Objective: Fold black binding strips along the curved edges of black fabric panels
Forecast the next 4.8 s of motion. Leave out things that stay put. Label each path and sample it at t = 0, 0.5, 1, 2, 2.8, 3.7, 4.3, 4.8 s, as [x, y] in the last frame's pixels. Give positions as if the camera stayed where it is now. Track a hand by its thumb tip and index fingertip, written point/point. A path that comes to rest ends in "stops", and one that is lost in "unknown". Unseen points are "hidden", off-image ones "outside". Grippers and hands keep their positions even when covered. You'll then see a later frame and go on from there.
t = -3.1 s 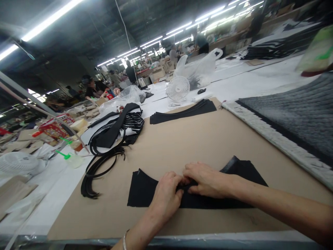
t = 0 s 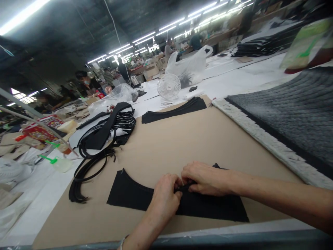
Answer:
black curved fabric panel with bound edge: [183, 203] [187, 202] [188, 203] [195, 204] [197, 207] [177, 203] [179, 203] [180, 204]
left hand: [176, 193]/[181, 188] [179, 199]/[187, 187] [181, 195]/[187, 183] [184, 197]/[196, 182] [190, 198]/[202, 182] [198, 193]/[212, 179] [202, 194]/[215, 179] [208, 194]/[218, 179]
right hand: [191, 189]/[189, 188] [198, 185]/[198, 191] [200, 189]/[198, 185] [213, 184]/[206, 181] [218, 185]/[219, 188] [224, 180]/[227, 183] [231, 177]/[224, 180] [244, 175]/[222, 170]

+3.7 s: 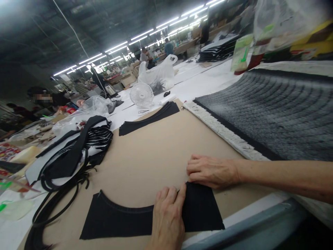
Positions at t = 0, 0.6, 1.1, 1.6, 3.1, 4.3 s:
black curved fabric panel with bound edge: [152, 221] [154, 221] [155, 222] [152, 223] [152, 221] [145, 228]
left hand: [174, 202]/[185, 183] [177, 202]/[187, 183] [183, 200]/[190, 182] [183, 202]/[187, 183] [136, 223]/[144, 203] [177, 200]/[176, 185]
right hand: [195, 182]/[198, 184] [199, 178]/[195, 181] [209, 173]/[191, 173] [203, 184]/[188, 181] [184, 211]/[165, 209] [205, 190]/[201, 180]

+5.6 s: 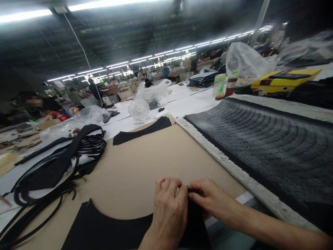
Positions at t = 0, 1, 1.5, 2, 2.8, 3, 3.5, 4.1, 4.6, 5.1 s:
black curved fabric panel with bound edge: [140, 233] [135, 235] [133, 235] [131, 238] [135, 238] [137, 236] [146, 236] stops
left hand: [183, 191]/[189, 193] [180, 191]/[182, 195] [184, 201]/[184, 203] [183, 205]/[182, 207] [181, 200]/[186, 205] [181, 196]/[188, 200] [181, 228]/[188, 204] [182, 223]/[190, 200] [183, 219]/[191, 200] [188, 221]/[192, 200]
right hand: [190, 196]/[193, 204] [190, 198]/[189, 202] [189, 199]/[189, 204] [189, 197]/[186, 202] [195, 197]/[185, 190] [197, 196]/[185, 195] [190, 193]/[189, 199] [190, 194]/[190, 198] [190, 193]/[194, 199] [190, 192]/[190, 195]

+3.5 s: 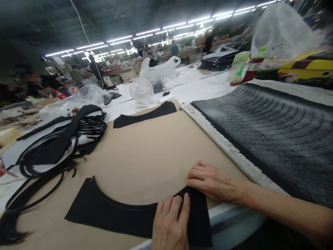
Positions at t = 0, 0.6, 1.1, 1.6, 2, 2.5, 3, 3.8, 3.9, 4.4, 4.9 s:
black curved fabric panel with bound edge: [143, 221] [145, 219] [145, 220] [145, 220] [145, 219] [145, 220] [144, 220] [148, 215] stops
left hand: [179, 216]/[189, 194] [180, 211]/[191, 191] [182, 208]/[193, 191] [187, 210]/[193, 190] [185, 209]/[193, 190] [186, 207]/[193, 191] [186, 209]/[190, 191] [182, 210]/[191, 193] [181, 209]/[190, 192] [183, 206]/[189, 189] [183, 206]/[190, 186]
right hand: [192, 184]/[190, 189] [193, 185]/[192, 189] [192, 184]/[197, 190] [192, 183]/[192, 186] [196, 187]/[190, 187] [189, 187]/[192, 188] [189, 186]/[193, 189] [195, 185]/[194, 186] [195, 185]/[194, 187] [198, 187]/[199, 189] [199, 188]/[200, 191]

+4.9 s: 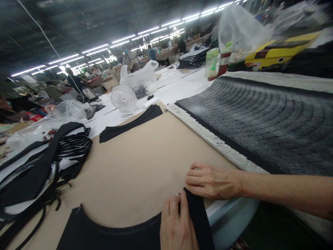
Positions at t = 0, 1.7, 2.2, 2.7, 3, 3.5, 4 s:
black curved fabric panel with bound edge: [142, 237] outside [117, 247] [125, 172] [125, 123] [127, 119] [123, 130]
left hand: [180, 212]/[184, 189] [164, 236]/[148, 205] [100, 232]/[102, 213] [95, 184]/[100, 180] [112, 128]/[112, 129] [124, 128]/[125, 123] unknown

